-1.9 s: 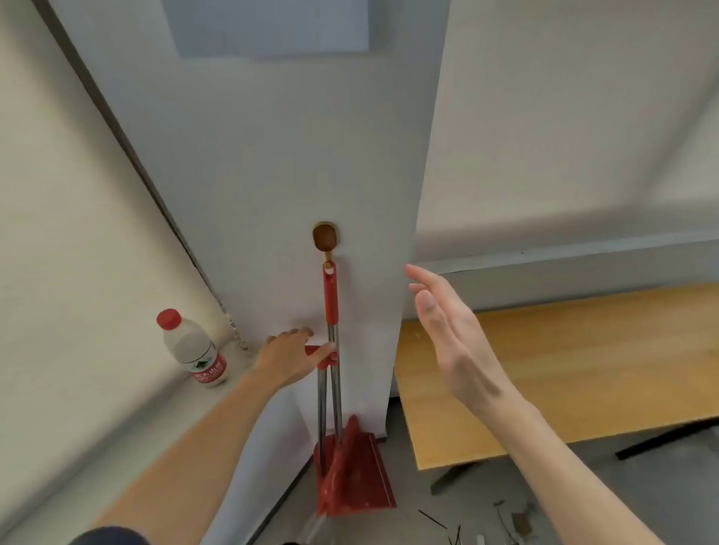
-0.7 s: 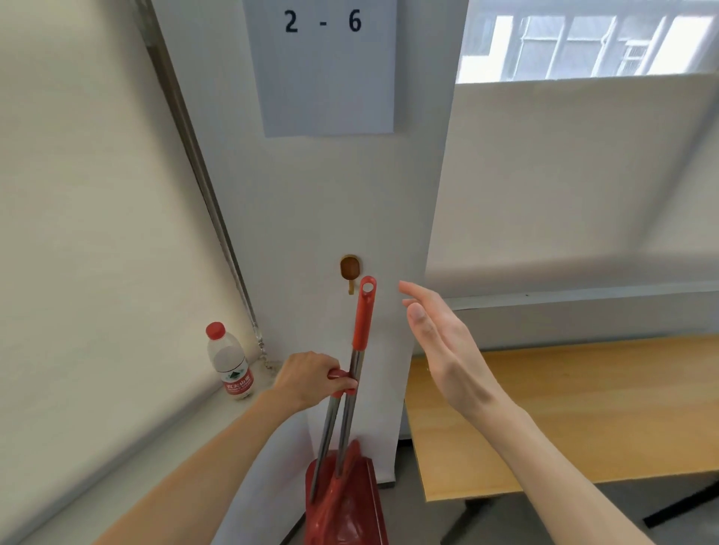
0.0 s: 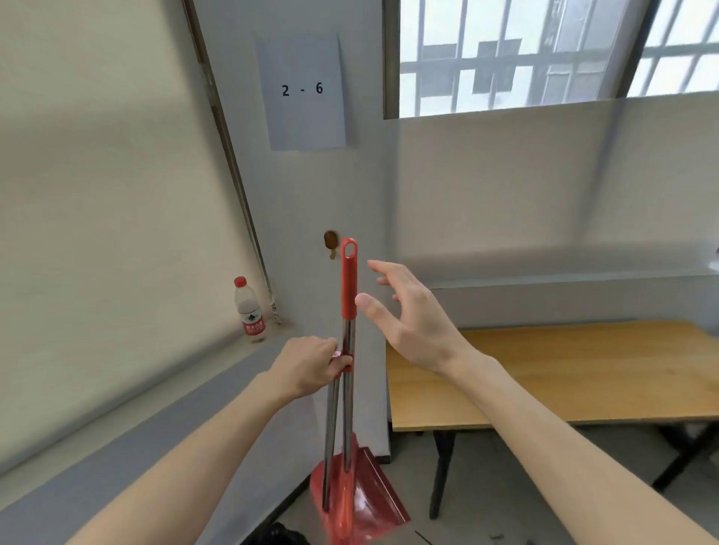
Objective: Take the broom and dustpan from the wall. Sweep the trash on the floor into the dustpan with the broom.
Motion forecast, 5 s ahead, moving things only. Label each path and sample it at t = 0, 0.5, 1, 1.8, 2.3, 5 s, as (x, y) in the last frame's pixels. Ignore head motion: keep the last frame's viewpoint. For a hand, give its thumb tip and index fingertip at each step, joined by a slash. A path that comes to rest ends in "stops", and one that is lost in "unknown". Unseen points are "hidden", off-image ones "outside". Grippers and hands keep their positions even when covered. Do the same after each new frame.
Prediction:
red broom with metal handle: (348, 388) outside outside hidden outside outside
red long-handled dustpan: (365, 494) outside hidden hidden hidden outside
left hand: (352, 354)/(327, 360) (421, 492)/(397, 473) outside outside outside outside
right hand: (359, 294)/(368, 261) (417, 454)/(419, 418) outside outside outside outside

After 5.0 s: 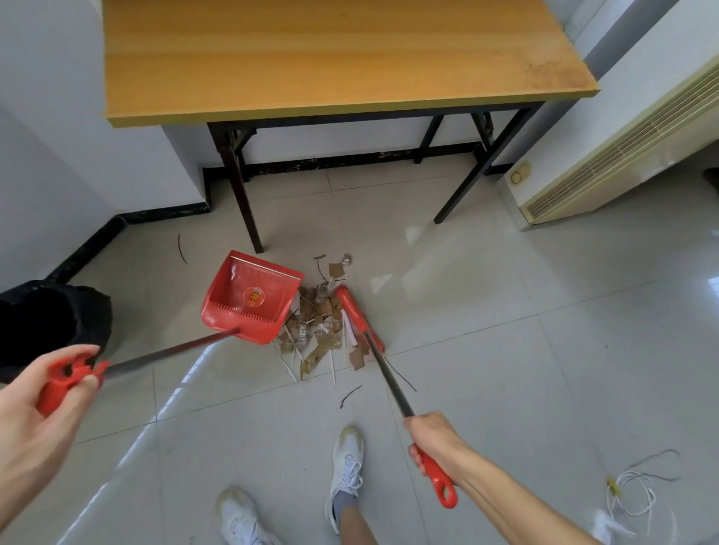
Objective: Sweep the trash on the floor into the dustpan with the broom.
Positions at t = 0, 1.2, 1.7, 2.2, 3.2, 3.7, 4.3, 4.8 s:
red broom with metal handle: (391, 382) (370, 400) (351, 269) (347, 323) (162, 259) (269, 311) (264, 325) (317, 367)
red long-handled dustpan: (253, 298) (159, 312) (151, 295) (144, 278) outside outside outside (36, 374)
pile of cardboard and paper scraps: (318, 326) (318, 326) (318, 326) (301, 338) (232, 339) (271, 345) (302, 353) (302, 353)
left hand: (92, 370)/(99, 348) outside unknown
right hand: (412, 430)/(411, 439) (394, 448)/(396, 461) (376, 289)/(368, 298) (391, 341)/(386, 354) (194, 273)/(199, 281) (321, 321)/(322, 324) (310, 340)/(314, 345) (370, 408)/(360, 409)

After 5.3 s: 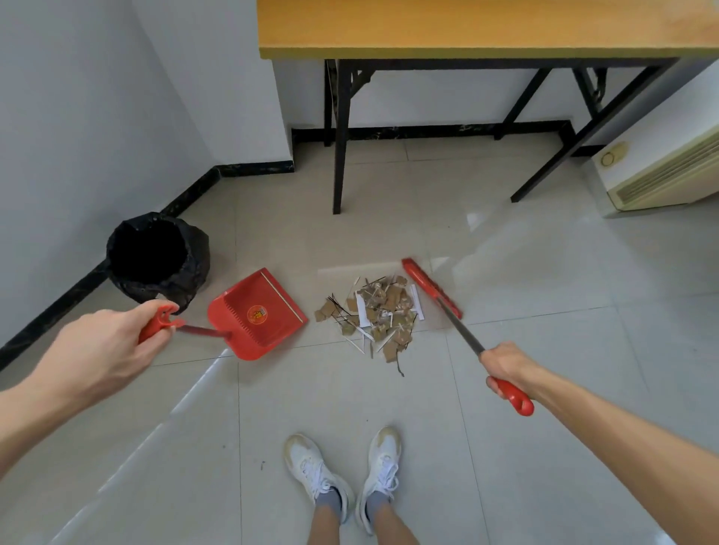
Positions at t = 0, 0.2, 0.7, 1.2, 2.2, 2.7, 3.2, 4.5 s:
red broom with metal handle: (463, 331) (450, 352) (420, 314) (458, 382) (453, 395) (422, 381) (403, 377) (459, 394)
red long-handled dustpan: (256, 316) (261, 324) (280, 322) (268, 340) (248, 372) (277, 360) (343, 347) (335, 347)
pile of cardboard and paper scraps: (376, 314) (374, 319) (365, 346) (365, 346) (365, 346) (362, 346) (358, 341) (354, 345)
left hand: (171, 327)/(172, 311) (182, 322)/(187, 308) (189, 289)/(202, 283) (170, 319)/(190, 307) (198, 348)/(209, 341) (256, 333)/(256, 327) (330, 328)/(323, 324) (305, 328)/(304, 321)
right hand: (498, 367)/(493, 381) (491, 391)/(482, 400) (457, 348)/(450, 353) (518, 432)/(516, 442) (478, 435)/(467, 435) (445, 415)/(434, 408) (427, 409)/(420, 414) (507, 437)/(496, 444)

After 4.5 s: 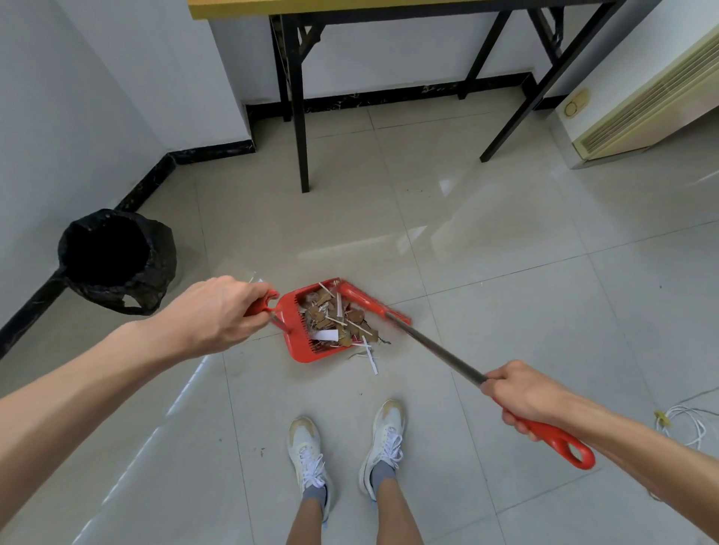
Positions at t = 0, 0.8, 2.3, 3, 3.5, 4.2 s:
red broom with metal handle: (444, 354) (384, 389) (389, 351) (354, 370) (368, 343) (321, 396)
red long-handled dustpan: (312, 323) (290, 349) (259, 360) (259, 358) (252, 362) (247, 379)
pile of cardboard and paper scraps: (335, 320) (311, 340) (280, 350) (280, 348) (273, 352) (263, 368)
left hand: (277, 307)/(276, 301) (237, 343)/(246, 334) (184, 414)/(191, 399) (184, 391)/(188, 384) (183, 404)/(182, 405) (174, 436)/(178, 429)
right hand: (494, 389)/(483, 396) (409, 426)/(408, 433) (428, 387)/(425, 395) (397, 402)/(398, 416) (404, 372)/(401, 385) (365, 428)/(363, 433)

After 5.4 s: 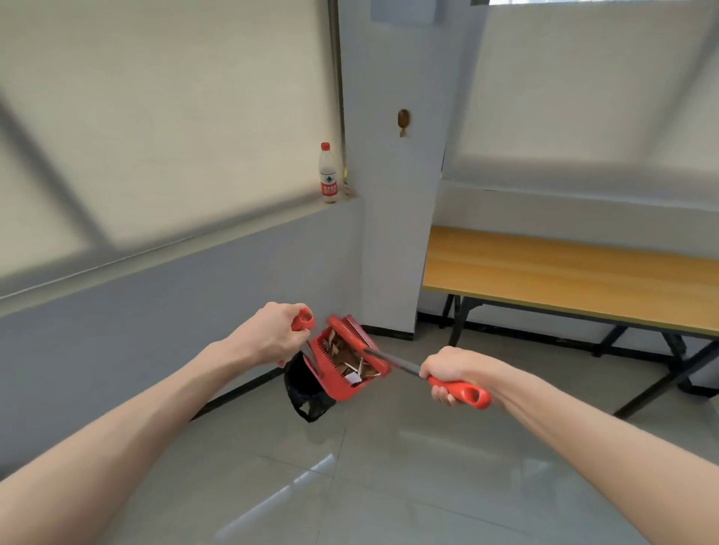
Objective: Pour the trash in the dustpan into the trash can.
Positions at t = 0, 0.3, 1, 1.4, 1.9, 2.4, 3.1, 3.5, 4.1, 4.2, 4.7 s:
red broom with metal handle: (397, 362) (355, 355) (329, 340) (343, 342) (350, 350) (358, 347) (350, 325) (345, 327) (342, 327) (342, 334) (342, 321)
red long-handled dustpan: (342, 360) (300, 345) (274, 301) (278, 307) (276, 310) (278, 308) (277, 310) (280, 302) (282, 301) (282, 300) (280, 293)
pile of cardboard and paper scraps: (346, 357) (308, 351) (292, 327) (293, 340) (292, 341) (297, 339) (304, 346) (311, 361) stops
left hand: (306, 327)/(311, 324) (276, 321)/(280, 316) (279, 327)/(283, 323) (285, 338)/(291, 337) (290, 347)/(299, 347) (294, 349)/(301, 351) (294, 357)/(299, 362) (291, 351)/(297, 356) (271, 381)/(279, 379) (269, 378)/(277, 377) (284, 316)/(289, 314)
right hand: (428, 375)/(428, 383) (382, 372)/(385, 381) (352, 366)/(354, 369) (368, 367)/(368, 372) (379, 371)/(374, 384) (384, 368)/(382, 382) (374, 342)/(373, 351) (371, 342)/(370, 351) (368, 347)/(364, 352) (367, 350)/(363, 356) (368, 330)/(368, 340)

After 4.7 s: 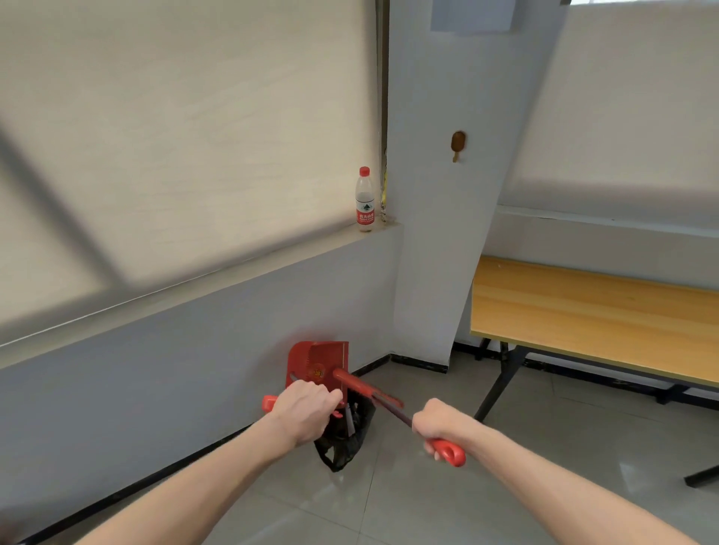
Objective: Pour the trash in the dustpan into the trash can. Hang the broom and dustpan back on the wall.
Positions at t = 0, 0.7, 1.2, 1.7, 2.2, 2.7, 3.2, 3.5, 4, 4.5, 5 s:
red broom with metal handle: (394, 411) (383, 307) (377, 289) (387, 279) (436, 249) (497, 232) (466, 207) (449, 200) (450, 204) (448, 215) (442, 221)
red long-handled dustpan: (317, 369) (348, 365) (367, 384) (389, 378) (420, 339) (473, 309) (449, 276) (439, 264) (451, 261) (445, 266) (448, 271)
left hand: (322, 402)/(327, 396) (356, 291)/(354, 284) (375, 288)/(386, 273) (386, 284)/(405, 265) (423, 260)/(437, 241) (466, 252)/(478, 244) (452, 228)/(457, 226) (446, 216)/(445, 216) (449, 219)/(444, 219) (446, 230)/(440, 227) (439, 234)/(438, 235)
right hand: (428, 428)/(428, 443) (402, 257)/(400, 280) (402, 236)/(391, 265) (403, 225)/(408, 265) (450, 203)/(452, 224) (496, 199)/(522, 200) (478, 166)/(482, 188) (475, 141)/(464, 137) (449, 141)/(456, 151) (453, 163)/(460, 173) (442, 170)/(451, 179)

